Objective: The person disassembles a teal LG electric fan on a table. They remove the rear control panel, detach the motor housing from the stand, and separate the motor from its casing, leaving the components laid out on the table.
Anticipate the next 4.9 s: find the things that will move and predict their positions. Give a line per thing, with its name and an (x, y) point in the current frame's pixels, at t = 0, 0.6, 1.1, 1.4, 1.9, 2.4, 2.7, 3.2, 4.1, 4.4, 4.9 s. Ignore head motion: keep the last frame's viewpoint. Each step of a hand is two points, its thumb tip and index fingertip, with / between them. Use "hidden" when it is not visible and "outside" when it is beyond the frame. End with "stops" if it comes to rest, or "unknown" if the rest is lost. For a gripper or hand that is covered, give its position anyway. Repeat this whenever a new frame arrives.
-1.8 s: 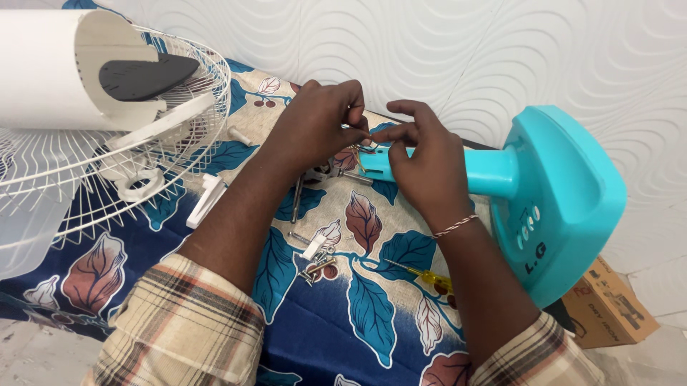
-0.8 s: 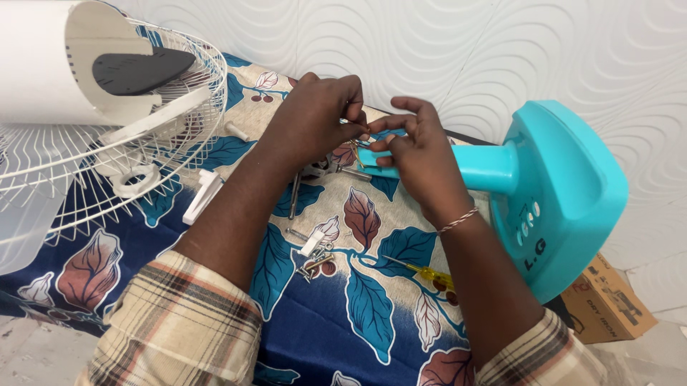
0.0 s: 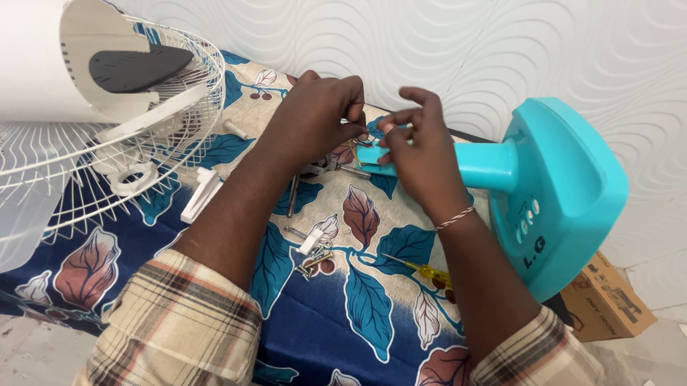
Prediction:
left hand: (364, 132)/(351, 116) (375, 125)/(367, 114) (369, 130)/(353, 117) (367, 131)/(352, 114) (369, 132)/(356, 116) (369, 131)/(356, 116) (372, 133)/(359, 118) (371, 132)/(358, 118) (365, 132)/(351, 116) (365, 134)/(351, 114) (367, 138)/(362, 112)
right hand: (387, 124)/(401, 90) (381, 131)/(392, 119) (381, 133)/(387, 100) (381, 133)/(396, 95) (386, 128)/(402, 116) (387, 127)/(401, 116) (375, 139)/(394, 103) (388, 135)/(399, 84) (395, 133)/(390, 90) (396, 131)/(399, 88) (402, 143)/(393, 110)

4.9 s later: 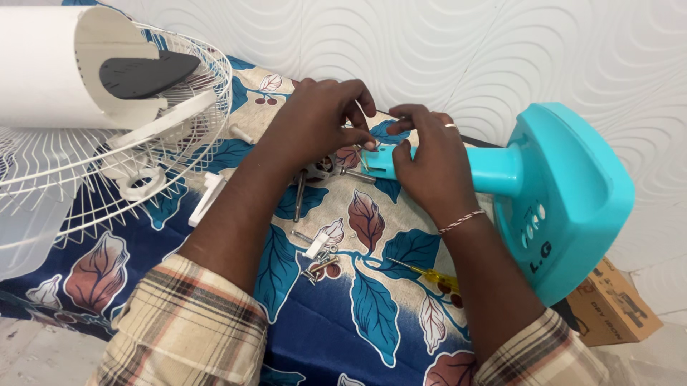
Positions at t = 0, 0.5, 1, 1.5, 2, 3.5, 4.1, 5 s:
left hand: (368, 142)/(364, 116) (366, 156)/(358, 128) (347, 153)/(350, 127) (352, 147)/(353, 130) (351, 155)/(340, 144) (347, 140)/(347, 131) (351, 143)/(361, 133) (348, 152)/(351, 148)
right hand: (404, 147)/(395, 113) (403, 151)/(397, 131) (394, 170)/(377, 171) (381, 180)/(357, 168) (375, 183)/(353, 163) (412, 145)/(394, 137) (405, 134)/(393, 136) (404, 135)/(395, 135)

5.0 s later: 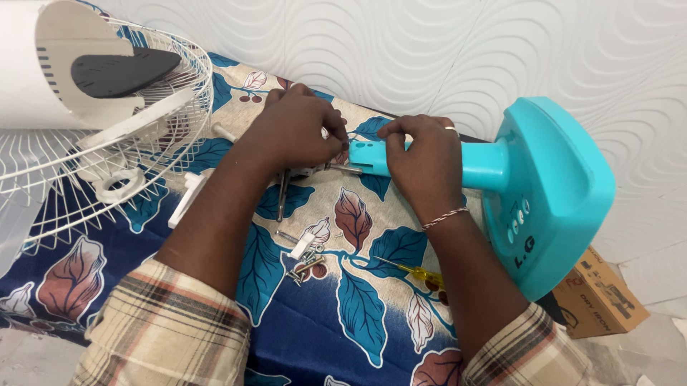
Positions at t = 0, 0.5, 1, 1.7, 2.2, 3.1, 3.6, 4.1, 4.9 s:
grey fan motor with wires: (304, 168) (305, 171) (313, 168) (308, 170) (306, 176) (318, 165) (318, 164) (293, 157) (270, 172)
left hand: (337, 150)/(341, 146) (330, 157)/(338, 146) (335, 120)/(336, 123) (340, 136)/(342, 113) (338, 150)/(340, 130) (327, 131)/(332, 121) (326, 121)/(331, 116) (317, 109)/(310, 96) (346, 149)/(340, 126)
right hand: (393, 132)/(384, 133) (393, 131)/(384, 132) (380, 157)/(361, 141) (369, 176)/(347, 133) (365, 176)/(349, 142) (380, 171)/(383, 131) (380, 173)/(382, 134) (381, 170)/(381, 134) (389, 164)/(376, 136)

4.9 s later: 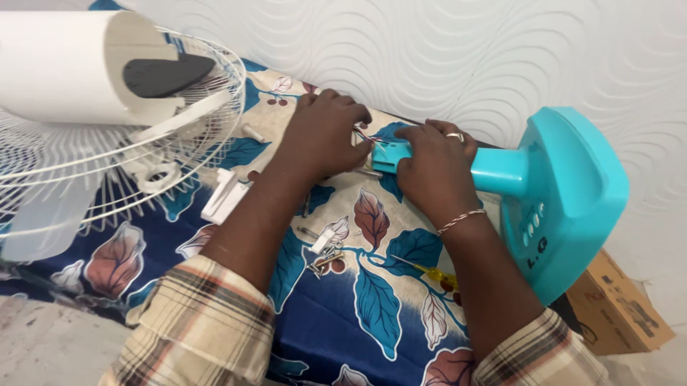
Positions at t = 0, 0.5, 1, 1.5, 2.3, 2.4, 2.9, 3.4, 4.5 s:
teal fan stand with base: (542, 190) (542, 188) (539, 188) (552, 190) (562, 188) stops
white plastic neck bracket: (224, 196) (230, 200) (235, 204) (375, 172) (362, 135) (362, 135) (366, 137) (364, 144) (373, 135)
left hand: (368, 147)/(363, 124) (256, 206)/(247, 178) (218, 201)/(221, 178) (366, 180)/(364, 138) (368, 144)/(353, 107) (373, 148)/(358, 107) (390, 156)/(358, 107) (381, 169)/(342, 94) (368, 153)/(370, 146)
right hand: (410, 162)/(398, 134) (411, 159)/(401, 135) (404, 186)/(413, 133) (421, 159)/(442, 120) (416, 162)/(437, 120) (416, 161)/(437, 120) (415, 164)/(435, 121) stops

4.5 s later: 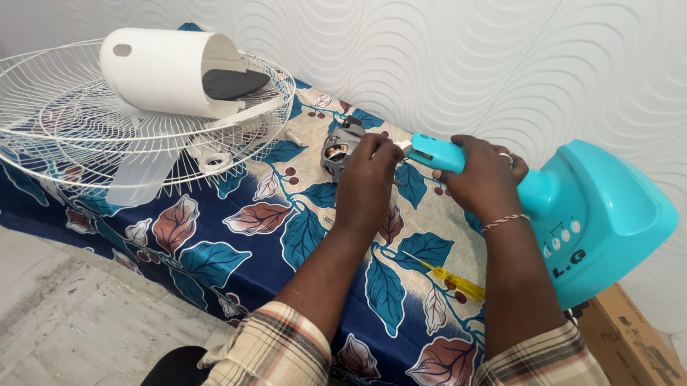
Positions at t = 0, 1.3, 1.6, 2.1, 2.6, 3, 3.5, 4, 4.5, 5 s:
white plastic neck bracket: (401, 147) (408, 155) (399, 149) (411, 150) (403, 144) (401, 159) (401, 155) (399, 153) (399, 148) (401, 161)
left hand: (396, 160)/(398, 154) (394, 145)/(383, 123) (385, 135)/(387, 126) (414, 157)/(414, 138) (388, 164)/(401, 139) (384, 172)/(398, 152) (384, 172)/(397, 149) (386, 167)/(394, 149) (387, 166)/(395, 144) (392, 174)/(408, 148)

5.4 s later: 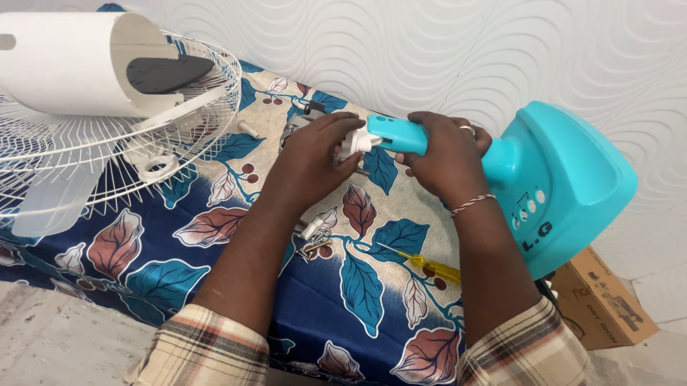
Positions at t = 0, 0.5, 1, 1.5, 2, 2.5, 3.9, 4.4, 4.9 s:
teal fan stand with base: (530, 175) (531, 174) (533, 171) (532, 167) (532, 166) (536, 166) (526, 161) stops
white plastic neck bracket: (362, 142) (356, 135) (361, 143) (359, 154) (358, 154) (352, 152) (352, 166) stops
left hand: (357, 157)/(360, 122) (358, 150)/(353, 119) (373, 166)/(364, 116) (374, 174)/(363, 134) (377, 173)/(358, 129) (363, 171)/(357, 120) (373, 178)/(370, 139) (377, 179)/(368, 139) (374, 178)/(364, 138)
right hand: (396, 161)/(413, 118) (398, 162)/(412, 119) (399, 164)/(412, 120) (397, 174)/(404, 130) (398, 174)/(403, 130) (404, 179)/(405, 133) (400, 189)/(396, 137) (398, 185)/(392, 140) (400, 146)/(399, 126)

